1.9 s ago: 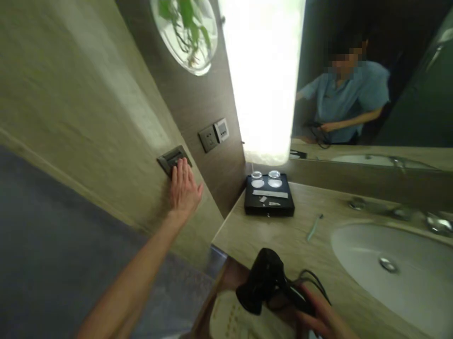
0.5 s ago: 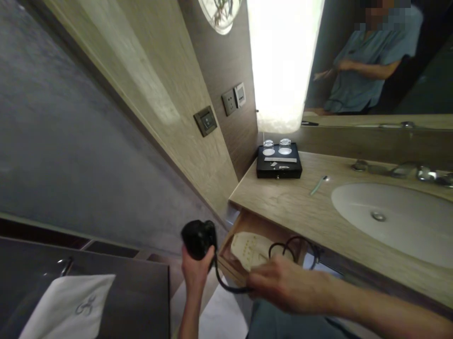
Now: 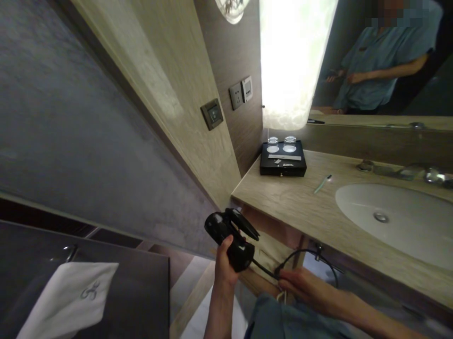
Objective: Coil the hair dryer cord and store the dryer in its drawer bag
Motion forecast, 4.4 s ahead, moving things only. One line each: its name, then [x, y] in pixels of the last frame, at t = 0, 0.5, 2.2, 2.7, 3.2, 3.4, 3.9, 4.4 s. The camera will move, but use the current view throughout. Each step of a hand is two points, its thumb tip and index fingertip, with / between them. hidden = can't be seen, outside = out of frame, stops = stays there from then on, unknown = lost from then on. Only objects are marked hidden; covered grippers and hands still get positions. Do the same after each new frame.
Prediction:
black hair dryer with cord: [230, 239] [220, 231] [399, 312] [378, 318] [382, 322] [384, 323] [323, 288] [317, 292]
cream drawstring bag: [269, 254] [269, 254] [269, 254] [269, 254] [262, 246] [256, 250] [263, 253] [269, 257]
left hand: [231, 234]/[234, 230] [217, 233]/[220, 225] unknown
right hand: [278, 283]/[288, 295] [262, 261]/[267, 279] outside/[399, 303] outside/[369, 303] unknown

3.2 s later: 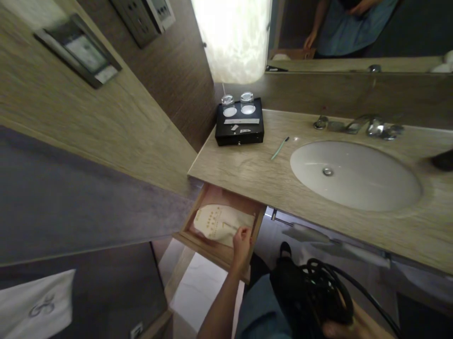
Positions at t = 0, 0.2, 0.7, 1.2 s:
black hair dryer with cord: [307, 285] [308, 285] [266, 260] [267, 255]
cream drawstring bag: [222, 224] [220, 226] [224, 231] [230, 233]
left hand: [248, 231]/[252, 235] [251, 231]/[250, 232] [241, 237]/[236, 242] [246, 240]/[249, 243]

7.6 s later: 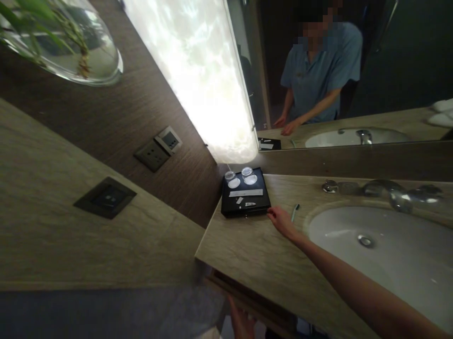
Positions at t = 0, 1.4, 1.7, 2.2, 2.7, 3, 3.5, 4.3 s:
small white toothpaste tube: [250, 204] [259, 196] [260, 202] [261, 206] [260, 207] [261, 209] [264, 210] [266, 214]
left hand: [229, 289]/[247, 280] [252, 202]/[255, 204] [254, 206]/[257, 207] [251, 204]/[253, 206] [255, 203]/[257, 206] [258, 205]/[259, 209] [260, 209]/[260, 208] [261, 211]/[259, 220]
right hand: [268, 214]/[267, 213] [259, 195]/[264, 197] [257, 201]/[260, 204] [259, 206]/[262, 208] [262, 209]/[259, 207] [262, 212]/[259, 209] [260, 206]/[264, 214] [262, 209]/[266, 218]

